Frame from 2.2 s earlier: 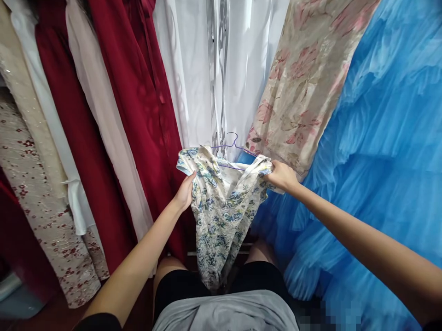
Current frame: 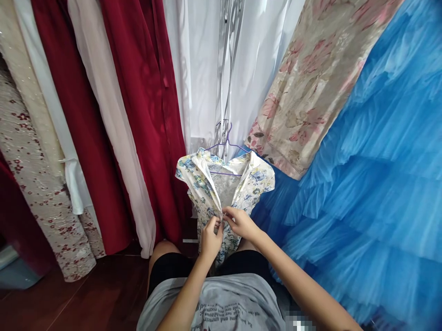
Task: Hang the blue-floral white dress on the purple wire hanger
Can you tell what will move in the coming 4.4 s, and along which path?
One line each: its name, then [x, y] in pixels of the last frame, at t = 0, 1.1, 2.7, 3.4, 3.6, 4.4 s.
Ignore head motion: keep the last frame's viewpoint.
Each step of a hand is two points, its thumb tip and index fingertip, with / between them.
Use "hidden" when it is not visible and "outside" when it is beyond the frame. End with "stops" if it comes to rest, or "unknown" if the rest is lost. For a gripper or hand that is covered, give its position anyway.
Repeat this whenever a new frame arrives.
blue-floral white dress: [224, 204] [223, 202] [245, 213] [231, 244] [246, 253] [207, 200]
left hand: [222, 224]/[223, 224] [236, 239]/[237, 242] unknown
right hand: [226, 217]/[221, 215] [243, 152]/[241, 153] [259, 219]/[263, 220] [246, 213]/[241, 211] [257, 221]/[254, 220] [236, 176]/[234, 172]

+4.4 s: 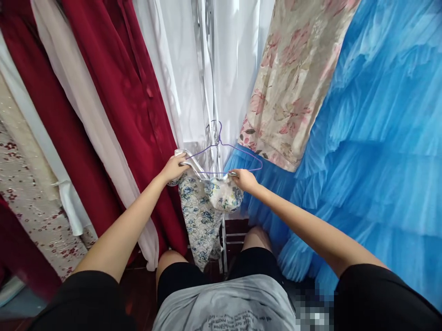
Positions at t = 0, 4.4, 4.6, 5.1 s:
blue-floral white dress: [205, 204] [217, 199] [218, 192] [213, 193]
right hand: [232, 176]/[229, 172] [221, 210]/[225, 220] stops

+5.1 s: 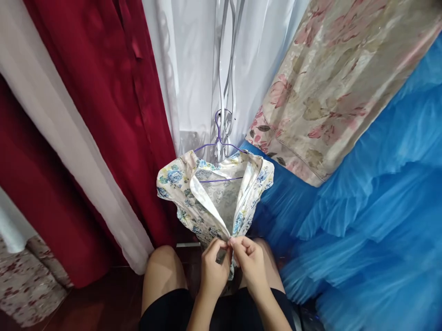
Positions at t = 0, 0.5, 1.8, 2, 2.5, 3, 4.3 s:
blue-floral white dress: [218, 207] [220, 214] [226, 231] [231, 259] [239, 273] [255, 268] [215, 206]
left hand: [230, 248]/[231, 254] [226, 272]/[231, 276] unknown
right hand: [231, 238]/[231, 250] [234, 166]/[239, 179] [240, 231]/[242, 242] [232, 266]/[229, 247] [232, 250]/[232, 247] [286, 253]/[281, 249] [249, 164]/[243, 164]

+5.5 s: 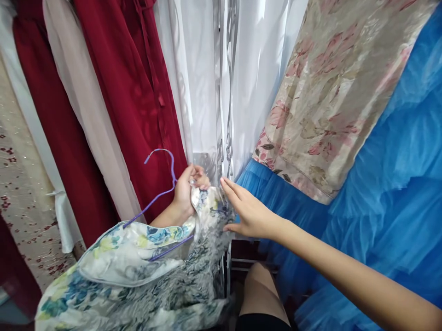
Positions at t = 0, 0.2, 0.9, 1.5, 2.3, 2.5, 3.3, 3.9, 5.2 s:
blue-floral white dress: [152, 280] [137, 295] [221, 237] [224, 238] [220, 241] [224, 241] [226, 228] [227, 234] [231, 237]
purple wire hanger: [162, 213] [167, 228] [249, 163] [231, 174] stops
left hand: [192, 160]/[200, 177] [197, 168]/[211, 196] [174, 186]/[193, 194] [198, 225]/[199, 224] [198, 234]/[193, 225] [202, 246]/[192, 234] [239, 272]/[240, 271] [220, 175]/[223, 177] unknown
right hand: [223, 228]/[220, 183] [221, 235]/[221, 192] [279, 192]/[285, 186] [265, 208]/[263, 187] [224, 230]/[224, 236] [232, 237]/[232, 243] [234, 177]/[232, 180] [231, 195]/[233, 201] [239, 211]/[242, 196]

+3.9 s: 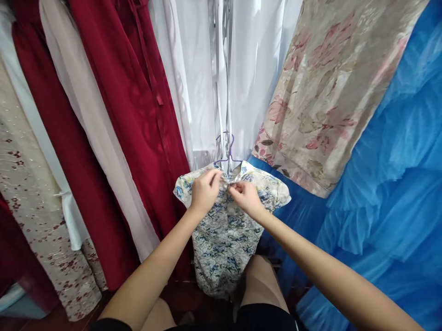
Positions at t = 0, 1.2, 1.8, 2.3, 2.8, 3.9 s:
blue-floral white dress: [227, 228] [231, 231] [238, 276] [258, 263] [230, 238] [234, 221]
right hand: [230, 191]/[232, 197] [238, 206]/[241, 191] [223, 232]/[223, 237] [276, 233]/[276, 233] [253, 177]/[253, 178] [279, 172]/[272, 175]

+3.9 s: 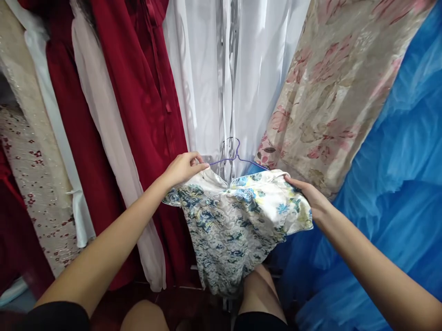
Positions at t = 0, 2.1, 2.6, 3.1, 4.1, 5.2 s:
blue-floral white dress: [235, 225] hidden [213, 249] [214, 248] [221, 234] [219, 228]
purple wire hanger: [235, 165] hidden hidden [222, 168] stops
right hand: [280, 180]/[273, 182] [262, 257]/[261, 239] [243, 269]/[241, 261] [230, 241]/[233, 255] [219, 202]/[224, 213] [223, 198]/[228, 205]

